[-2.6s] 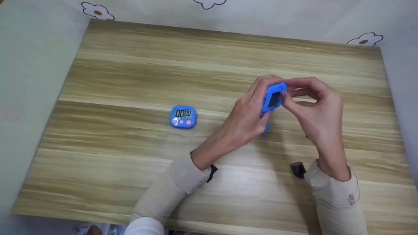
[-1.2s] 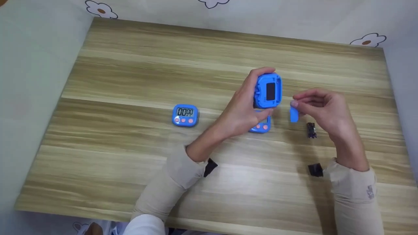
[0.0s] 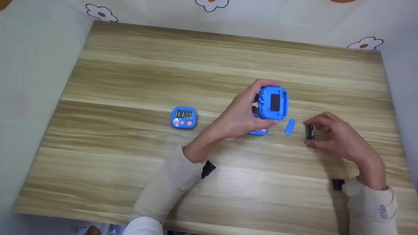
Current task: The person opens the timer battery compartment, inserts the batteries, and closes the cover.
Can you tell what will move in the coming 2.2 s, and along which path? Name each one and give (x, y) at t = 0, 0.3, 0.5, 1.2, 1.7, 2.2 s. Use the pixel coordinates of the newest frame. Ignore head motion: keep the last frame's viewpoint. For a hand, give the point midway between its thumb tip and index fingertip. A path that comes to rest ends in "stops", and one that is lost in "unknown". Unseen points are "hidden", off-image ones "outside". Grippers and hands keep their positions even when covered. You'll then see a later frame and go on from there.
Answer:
blue digital timer: (273, 103) (273, 103) (273, 104) (275, 104) (280, 109) (278, 108)
black AAA battery: (308, 132) (304, 123) (300, 114) (288, 109) (292, 109) (291, 107)
right hand: (302, 136) (301, 127) (299, 118) (288, 113) (292, 111) (293, 111)

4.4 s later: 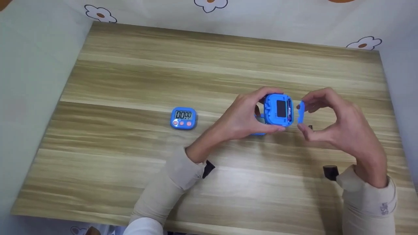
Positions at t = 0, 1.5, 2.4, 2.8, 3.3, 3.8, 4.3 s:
blue digital timer: (279, 110) (281, 109) (281, 107) (280, 102) (279, 104) (282, 102) (277, 106)
blue battery cover: (301, 113) (294, 110) (294, 108) (293, 103) (291, 106) (288, 111) (277, 117)
left hand: (280, 112) (282, 111) (283, 109) (281, 104) (277, 105) (273, 100) (276, 109)
right hand: (299, 117) (299, 114) (303, 111) (299, 107) (290, 111) (279, 107) (285, 112)

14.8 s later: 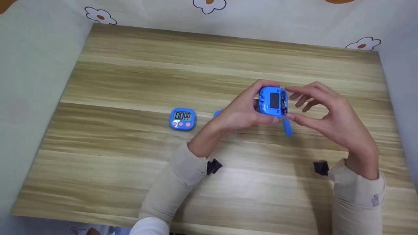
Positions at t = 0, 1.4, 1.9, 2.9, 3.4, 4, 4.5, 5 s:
blue digital timer: (273, 102) (271, 96) (272, 98) (279, 108) (279, 108) (278, 102) stops
blue battery cover: (287, 127) (287, 127) (287, 127) (292, 110) (292, 109) (292, 103) stops
left hand: (276, 104) (272, 98) (275, 101) (283, 111) (283, 111) (283, 105) stops
right hand: (287, 107) (289, 121) (284, 131) (291, 114) (293, 113) (295, 106) (294, 106) (290, 103)

